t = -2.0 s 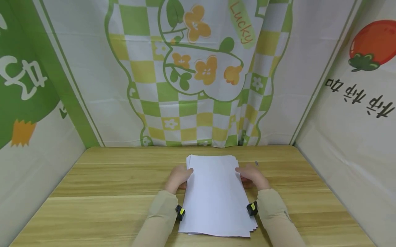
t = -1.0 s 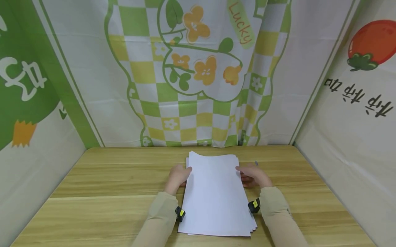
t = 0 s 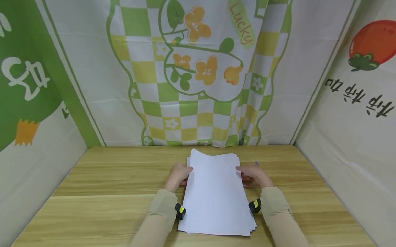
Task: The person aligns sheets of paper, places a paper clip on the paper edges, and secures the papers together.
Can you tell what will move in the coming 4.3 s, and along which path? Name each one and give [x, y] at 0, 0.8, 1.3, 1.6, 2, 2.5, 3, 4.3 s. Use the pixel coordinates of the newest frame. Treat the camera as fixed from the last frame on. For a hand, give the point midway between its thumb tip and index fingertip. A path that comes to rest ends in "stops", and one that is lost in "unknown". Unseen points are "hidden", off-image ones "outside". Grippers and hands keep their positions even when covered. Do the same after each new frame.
stack of white paper sheets: [215, 192] [215, 192] [214, 192] [215, 192] [213, 192] [214, 191] [214, 191] [213, 184]

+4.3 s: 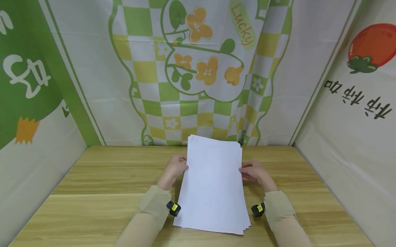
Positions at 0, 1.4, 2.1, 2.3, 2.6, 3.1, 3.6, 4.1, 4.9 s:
stack of white paper sheets: [213, 184] [213, 169] [214, 163] [214, 161] [214, 159] [215, 154] [214, 152] [214, 150] [214, 153]
left hand: [183, 163] [183, 151] [183, 147] stops
right hand: [234, 168] [237, 154] [239, 148] [239, 147] [240, 145] [240, 143] [241, 142] [241, 140] [240, 143]

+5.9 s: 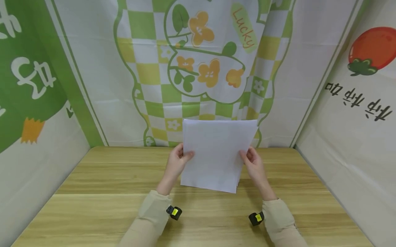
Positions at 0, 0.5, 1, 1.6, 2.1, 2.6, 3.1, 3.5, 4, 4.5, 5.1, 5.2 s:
stack of white paper sheets: [215, 156] [215, 154] [217, 148] [217, 147] [220, 153] [220, 152] [220, 152] [220, 152] [220, 151] [216, 150] [214, 150] [213, 150]
right hand: [234, 148] [233, 147] [236, 148] [236, 145] [240, 146] [241, 147] [242, 144] [241, 145] [240, 145] [237, 144] stops

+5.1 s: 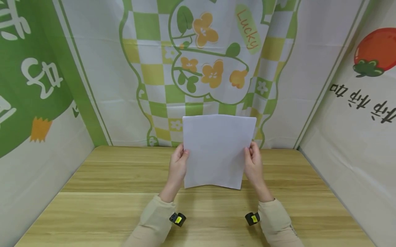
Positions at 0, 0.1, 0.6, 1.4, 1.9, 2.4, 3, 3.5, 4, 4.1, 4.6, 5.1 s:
left hand: [185, 146] [184, 146] [184, 143] [184, 137] [183, 137] [182, 136] [183, 135] [183, 136] [184, 141] [184, 142] [186, 146] [187, 150]
right hand: [238, 144] [238, 144] [240, 142] [241, 137] [241, 136] [241, 136] [241, 134] [241, 135] [240, 140] [239, 141] [235, 146] [232, 151]

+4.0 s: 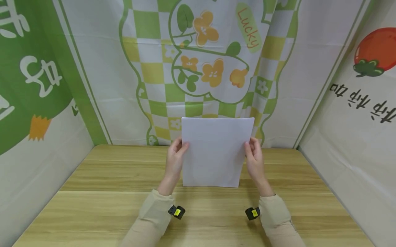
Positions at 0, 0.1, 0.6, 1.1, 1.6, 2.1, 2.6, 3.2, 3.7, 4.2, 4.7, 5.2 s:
left hand: [184, 140] [184, 141] [186, 145] [187, 149] [187, 149] [186, 149] [186, 143] [185, 137] [185, 137] [184, 137] [184, 135] [182, 130]
right hand: [240, 139] [239, 140] [235, 146] [232, 150] [233, 149] [232, 147] [235, 143] [236, 136] [236, 135] [235, 136] [236, 133] [238, 127]

